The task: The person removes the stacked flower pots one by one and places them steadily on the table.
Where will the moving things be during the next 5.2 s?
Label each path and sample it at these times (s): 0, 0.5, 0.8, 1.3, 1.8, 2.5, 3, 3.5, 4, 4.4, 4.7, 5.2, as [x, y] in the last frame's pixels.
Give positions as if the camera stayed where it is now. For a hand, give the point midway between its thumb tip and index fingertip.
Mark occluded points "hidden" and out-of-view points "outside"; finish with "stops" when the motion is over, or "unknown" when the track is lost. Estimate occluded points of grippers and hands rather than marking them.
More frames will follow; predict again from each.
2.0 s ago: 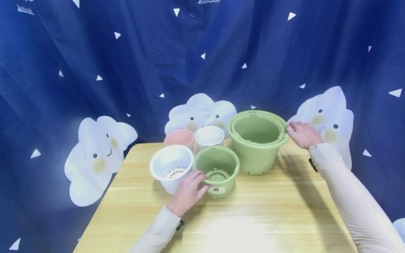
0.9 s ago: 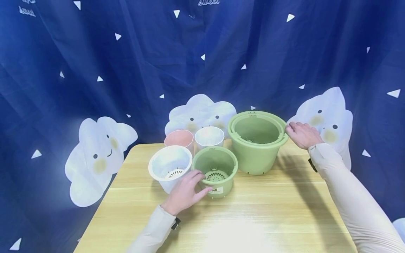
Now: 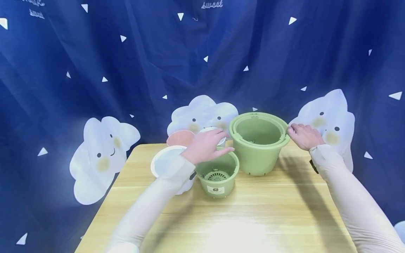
medium-large green plastic flower pot: [259, 134] [259, 134] [259, 134] [259, 134] [258, 133] [259, 131] [260, 130] [260, 130] [260, 130] [258, 127] [258, 126] [258, 121]
left hand: [231, 143] [250, 141] [258, 144] [260, 149] [258, 150] [255, 148] [250, 141] [252, 140] [252, 139] [251, 136] [251, 134] [249, 129]

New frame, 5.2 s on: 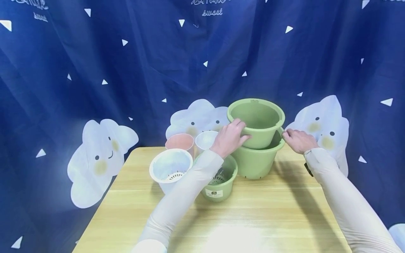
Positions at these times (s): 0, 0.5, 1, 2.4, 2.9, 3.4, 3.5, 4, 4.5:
medium-large green plastic flower pot: [256, 124] [256, 118] [254, 112] [265, 126] [271, 140] [275, 161] [275, 165] [275, 178] [272, 184]
left hand: [248, 132] [247, 127] [244, 122] [248, 143] [250, 159] [254, 175] [254, 179] [254, 191] [254, 196]

